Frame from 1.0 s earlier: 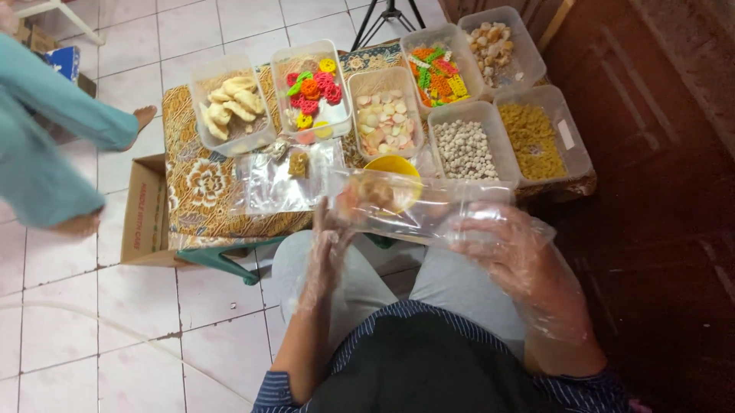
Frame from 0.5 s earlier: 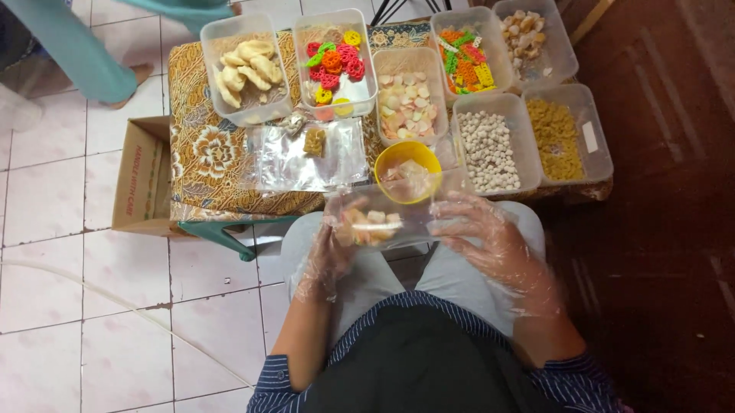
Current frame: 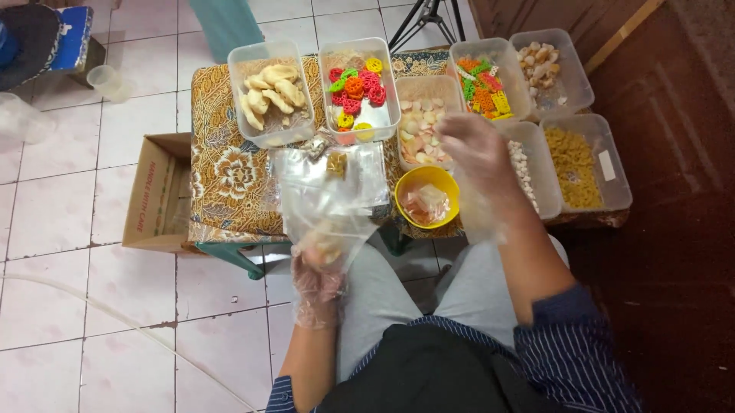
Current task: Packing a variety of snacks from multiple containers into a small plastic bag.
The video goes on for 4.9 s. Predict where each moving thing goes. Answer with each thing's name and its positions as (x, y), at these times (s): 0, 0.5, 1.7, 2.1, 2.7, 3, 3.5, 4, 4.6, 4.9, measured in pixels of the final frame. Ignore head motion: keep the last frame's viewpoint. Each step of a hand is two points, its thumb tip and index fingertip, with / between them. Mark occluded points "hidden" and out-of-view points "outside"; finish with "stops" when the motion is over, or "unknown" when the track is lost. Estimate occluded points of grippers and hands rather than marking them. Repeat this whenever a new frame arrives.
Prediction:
clear plastic bag of snacks: (326, 237) (323, 257) (398, 245) (401, 265) (401, 247) (399, 250) (398, 243) (396, 224) (409, 244) (401, 233)
red wheel-shaped cracker: (351, 106) hidden (390, 260) (389, 277) (388, 258) (385, 260) (386, 256) (400, 244) (394, 263) (386, 253)
orange wheel-shaped cracker: (355, 86) (355, 86) (355, 86) (355, 86) (355, 86) (355, 86) (347, 88) (450, 190) (370, 234) (361, 225)
yellow wheel-shaped cracker: (345, 119) (345, 119) (345, 119) (345, 119) (345, 119) (345, 119) (345, 119) (345, 119) (345, 119) (371, 116)
left hand: (295, 245)/(305, 233) (302, 252)/(324, 229) (337, 251)/(344, 225) (339, 246)/(353, 217) (329, 239)/(356, 219) (327, 244)/(352, 222) (330, 242)/(353, 222) (345, 237)/(358, 218) (347, 244)/(355, 225) (340, 234)/(348, 217)
right hand: (440, 142)/(442, 119) (358, 118)/(339, 109) (458, 172)/(456, 160) (378, 100)/(371, 74) (379, 52)/(360, 38) (351, 90)/(343, 90) (349, 104)/(347, 97) (456, 206)/(452, 186) (353, 125)/(352, 108) (340, 138)/(337, 127)

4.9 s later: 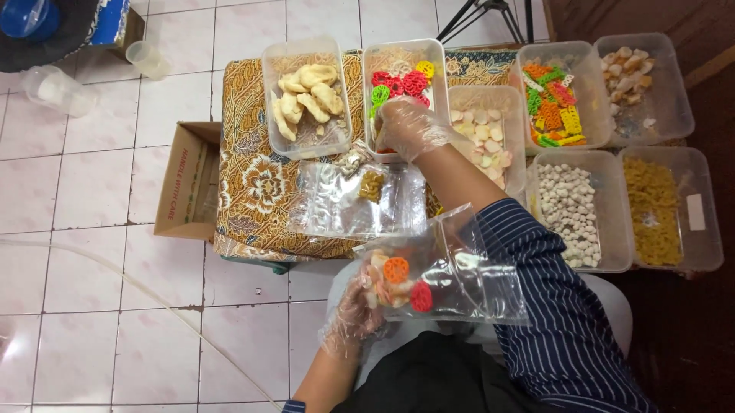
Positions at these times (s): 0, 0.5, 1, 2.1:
clear plastic bag of snacks: (440, 278) (422, 248) (444, 276) (438, 279)
red wheel-shaped cracker: (420, 296) (420, 270) (437, 294) (423, 298)
orange wheel-shaped cracker: (396, 270) (391, 255) (424, 291) (416, 289)
yellow wheel-shaped cracker: (415, 144) (528, 167) (533, 266) (423, 270)
left hand: (372, 271)/(382, 251) (364, 270)/(371, 243) (382, 286)/(392, 269) (382, 293)/(399, 280)
right hand: (379, 150)/(377, 137) (517, 178)/(542, 160) (527, 265)/(548, 250) (576, 269)/(583, 249)

